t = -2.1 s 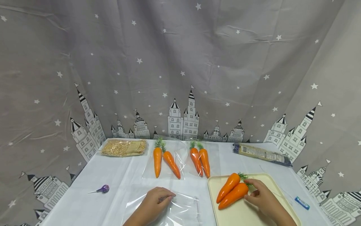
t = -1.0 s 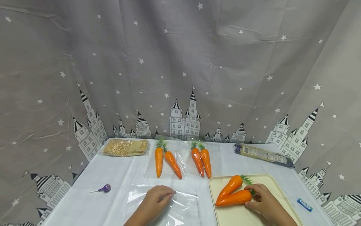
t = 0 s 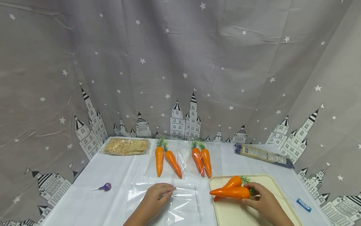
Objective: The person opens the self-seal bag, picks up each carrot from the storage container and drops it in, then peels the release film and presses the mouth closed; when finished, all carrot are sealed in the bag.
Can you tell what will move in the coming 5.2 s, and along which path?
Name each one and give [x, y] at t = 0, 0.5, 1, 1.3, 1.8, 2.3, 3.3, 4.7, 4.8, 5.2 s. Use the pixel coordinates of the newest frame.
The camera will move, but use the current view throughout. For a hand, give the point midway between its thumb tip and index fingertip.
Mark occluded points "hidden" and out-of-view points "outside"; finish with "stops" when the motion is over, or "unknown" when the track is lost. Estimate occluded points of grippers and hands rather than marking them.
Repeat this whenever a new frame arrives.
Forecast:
orange toy carrot: [232, 193] [231, 190] [221, 192] [215, 193] [206, 197] [196, 200] [180, 208] [174, 216] [172, 217] [169, 220]
right hand: [235, 192] [233, 188] [224, 190] [218, 193] [208, 196] [197, 198] [181, 206] [181, 212] stops

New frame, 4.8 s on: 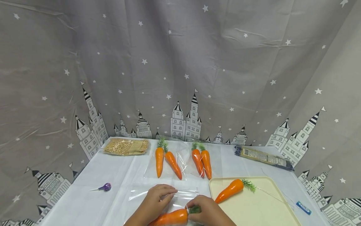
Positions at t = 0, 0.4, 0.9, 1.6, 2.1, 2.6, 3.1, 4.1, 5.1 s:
orange toy carrot: [231, 190] [231, 190] [231, 190] [231, 190] [231, 190] [230, 192] [231, 190] [230, 190] [224, 185]
right hand: [180, 213] [179, 215] [180, 215] [198, 196] [224, 184] [231, 183] [230, 185] [230, 185] [227, 184]

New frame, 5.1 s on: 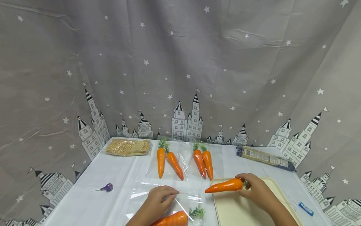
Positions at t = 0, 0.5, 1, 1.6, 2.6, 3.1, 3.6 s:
orange toy carrot: [226, 186] [219, 190] [210, 193] [199, 194] [186, 197] [182, 200] [179, 205]
right hand: [229, 184] [222, 188] [213, 192] [201, 194] [185, 198] [180, 199] [180, 204]

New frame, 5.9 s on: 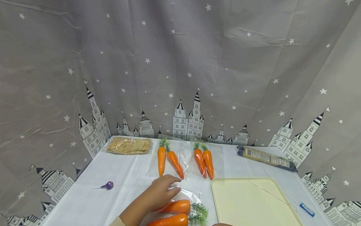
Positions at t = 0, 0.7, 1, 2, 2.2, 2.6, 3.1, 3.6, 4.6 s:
orange toy carrot: [171, 221] [175, 221] [176, 220] [188, 211] [191, 207] [196, 203] [199, 189] [202, 182] [202, 184]
orange toy carrot: [176, 207] [174, 208] [173, 207] [180, 201] [182, 198] [183, 198] [186, 185] stops
clear self-seal plastic bag: [173, 211] [175, 211] [175, 210] [184, 203] [187, 198] [189, 192] [191, 181] [194, 175] [193, 176]
left hand: [174, 185] [171, 188] [170, 189] [164, 184] [163, 181] [160, 175] [159, 169] [161, 165] [163, 168]

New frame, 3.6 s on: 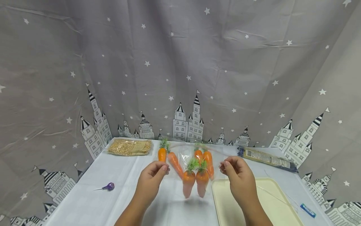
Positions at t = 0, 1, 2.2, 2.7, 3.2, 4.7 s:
orange toy carrot: [202, 183] [202, 185] [200, 188] [197, 187] [197, 188] [188, 189]
orange toy carrot: [188, 183] [187, 185] [184, 188] [182, 189] stops
clear self-seal plastic bag: [194, 176] [193, 177] [193, 178] [192, 178] [192, 178] [182, 183]
left hand: [161, 166] [163, 169] [168, 155] [167, 153] [167, 153] [172, 156]
right hand: [217, 161] [216, 160] [218, 160] [214, 158] [205, 159] [169, 157]

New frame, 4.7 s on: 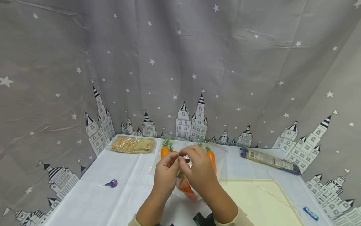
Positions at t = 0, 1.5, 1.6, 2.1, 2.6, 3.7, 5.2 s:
orange toy carrot: [193, 188] [193, 187] [194, 187] [194, 187] [193, 186] [197, 187] [201, 187]
clear self-seal plastic bag: [187, 182] [187, 183] [187, 183] [187, 183] [187, 183] [190, 180] [195, 178]
thin release film strip: hidden hidden hidden hidden [184, 156] [189, 156] [204, 155]
right hand: [173, 156] [178, 157] [178, 157] [180, 156] [180, 155] [187, 151] [216, 148]

